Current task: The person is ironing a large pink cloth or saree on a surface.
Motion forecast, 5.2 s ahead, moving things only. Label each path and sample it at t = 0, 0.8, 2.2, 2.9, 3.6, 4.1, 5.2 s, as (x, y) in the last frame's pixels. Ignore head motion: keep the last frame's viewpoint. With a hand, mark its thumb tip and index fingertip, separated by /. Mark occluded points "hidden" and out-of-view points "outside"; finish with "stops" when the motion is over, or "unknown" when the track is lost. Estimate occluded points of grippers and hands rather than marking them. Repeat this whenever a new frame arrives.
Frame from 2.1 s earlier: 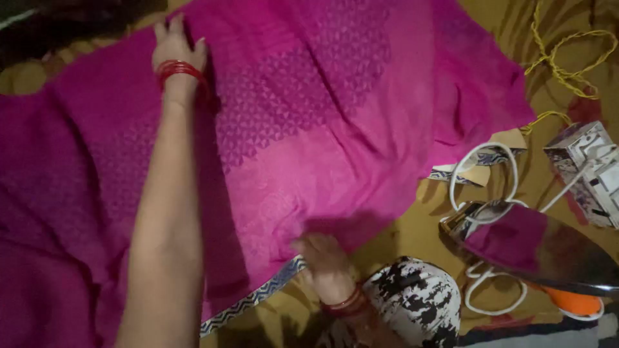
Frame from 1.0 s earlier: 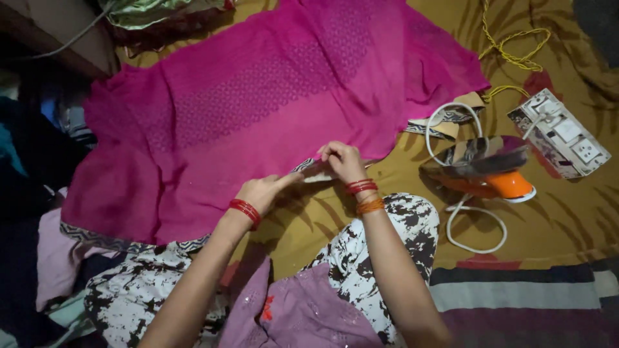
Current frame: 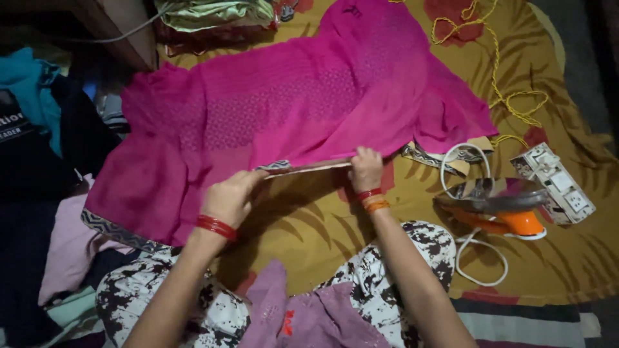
pink saree with patterned border: (290, 116) (285, 91) (291, 145) (293, 142) (299, 138) (300, 146) (303, 130)
left hand: (247, 196)/(263, 172) (154, 184)/(165, 162) (213, 235)/(211, 231) (233, 197)/(219, 180) (256, 106)/(243, 88) (305, 93)/(296, 70) (299, 95)/(292, 72)
right hand: (351, 168)/(350, 164) (424, 102)/(423, 106) (397, 203)/(400, 206) (354, 204)/(354, 208) (354, 95)/(362, 76) (375, 48)/(372, 46) (297, 104)/(299, 82)

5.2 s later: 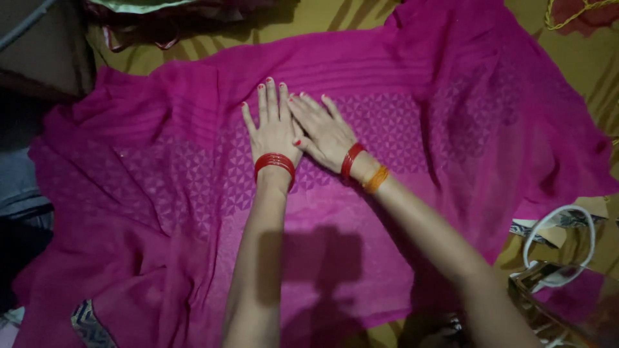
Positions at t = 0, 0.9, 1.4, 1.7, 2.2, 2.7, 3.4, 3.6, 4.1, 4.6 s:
pink saree with patterned border: (305, 184) (293, 212) (293, 206) stops
left hand: (293, 120)/(279, 83) (262, 167)/(242, 132) (284, 220)/(271, 188) (271, 225)/(254, 195) (221, 244)/(198, 215) (288, 286)/(268, 256) (246, 313)/(221, 286) (247, 317)/(221, 291) (263, 320)/(236, 295) (505, 337)/(505, 293)
right hand: (292, 141)/(292, 102) (319, 146)/(325, 111) (302, 216)/(304, 180) (329, 209)/(341, 171) (392, 199)/(411, 168) (298, 290)/(300, 253) (386, 246)/(414, 220) (387, 247)/(415, 222) (422, 251)/(458, 232) outside

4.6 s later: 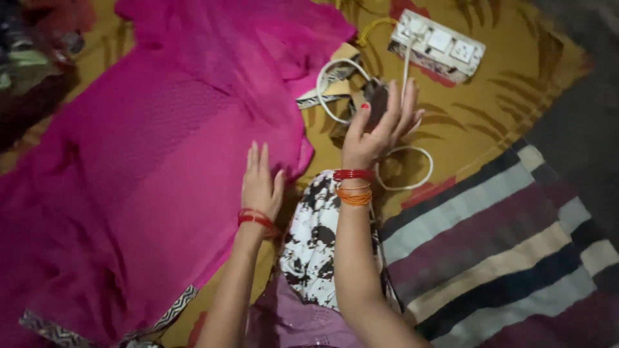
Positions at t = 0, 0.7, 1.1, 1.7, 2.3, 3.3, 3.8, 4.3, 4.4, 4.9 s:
orange and white electric iron: (375, 108) (365, 115) (300, 110) (206, 170) (199, 148) (172, 154) (170, 200) (170, 209) (174, 221) (149, 203)
left hand: (281, 172)/(262, 145) (345, 123)/(332, 95) (232, 181)/(212, 165) (188, 229)/(154, 222) (167, 234)/(136, 228) (172, 232)/(138, 227) (188, 242)/(137, 230) (182, 254)/(133, 236) (181, 252)/(136, 236) (181, 251)/(139, 236)
right hand: (366, 105)/(389, 82) (373, 124)/(384, 114) (316, 115)/(322, 109) (191, 163)/(183, 156) (187, 143)/(206, 129) (151, 149)/(175, 131) (156, 203)/(172, 178) (160, 213)/(167, 187) (168, 229)/(174, 201) (129, 207)/(149, 183)

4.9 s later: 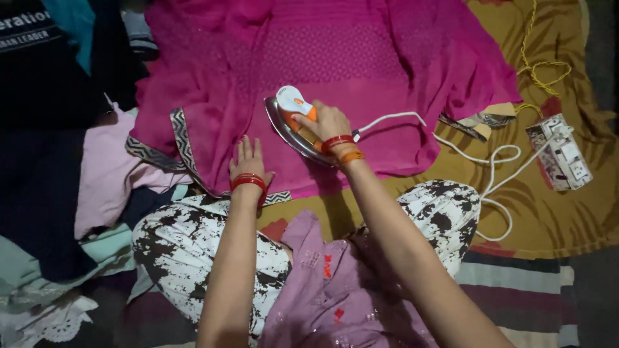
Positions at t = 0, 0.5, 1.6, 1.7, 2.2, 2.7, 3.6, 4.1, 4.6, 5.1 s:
orange and white electric iron: (303, 127) (299, 159) (309, 100) (311, 112) (313, 76) (309, 54) (365, 40) (388, 84) (404, 60) (387, 108)
left hand: (272, 175)/(255, 137) (257, 154)/(249, 131) (282, 150)/(277, 126) (280, 142)/(277, 120) (292, 130)/(280, 106) (287, 130)/(276, 106) (295, 135)/(283, 107) (293, 129)/(280, 102) stops
right hand: (293, 118)/(313, 113) (293, 157)/(313, 146) (310, 78)/(320, 84) (312, 94)/(323, 98) (314, 57)/(327, 62) (308, 31)/(324, 38) (371, 15)/(383, 23) (396, 65)/(406, 69) (415, 35)/(427, 42) (393, 94)/(404, 98)

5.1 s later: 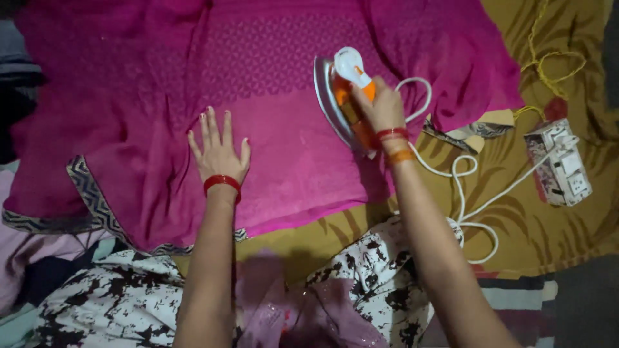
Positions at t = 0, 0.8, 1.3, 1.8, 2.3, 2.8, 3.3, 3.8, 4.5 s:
orange and white electric iron: (349, 102) (348, 91) (347, 75) (339, 89) (346, 77) (347, 54) (328, 120) (323, 118) (304, 145)
left hand: (245, 140)/(225, 110) (250, 143)/(229, 114) (249, 142)/(228, 114) (249, 143)/(227, 116) (367, 200)/(373, 175) (368, 211)/(367, 207) (261, 172)/(244, 147) (249, 177)/(226, 154) (247, 177)/(225, 151)
right hand: (352, 87)/(368, 88) (349, 75)/(364, 74) (349, 58)/(362, 44) (340, 74)/(355, 68) (345, 58)/(362, 53) (344, 26)/(362, 27) (327, 112)/(342, 102) (321, 106)/(337, 99) (303, 138)/(317, 127)

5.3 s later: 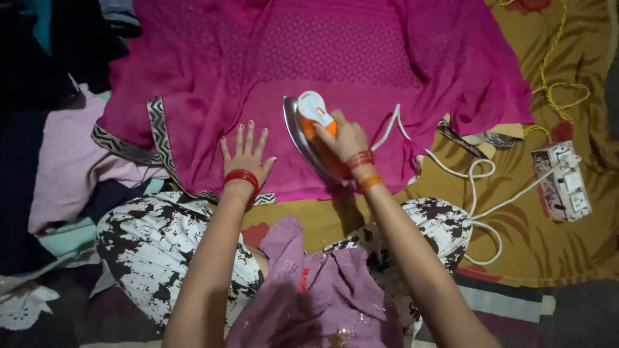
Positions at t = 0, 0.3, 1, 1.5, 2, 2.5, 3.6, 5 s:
orange and white electric iron: (318, 137) (308, 119) (301, 121) (300, 151) (297, 136) (294, 127) (313, 136) (346, 125)
left hand: (274, 159)/(265, 129) (273, 158)/(263, 128) (274, 162)/(257, 125) (272, 167)/(251, 127) (261, 160)/(250, 129) (253, 152)/(248, 128) (269, 154)/(266, 134) (287, 159)/(277, 130)
right hand: (315, 127)/(331, 120) (304, 110)/(318, 100) (302, 115)/(314, 106) (308, 151)/(315, 136) (306, 133)/(310, 118) (302, 124)/(308, 115) (317, 131)/(326, 122) (353, 117)/(361, 112)

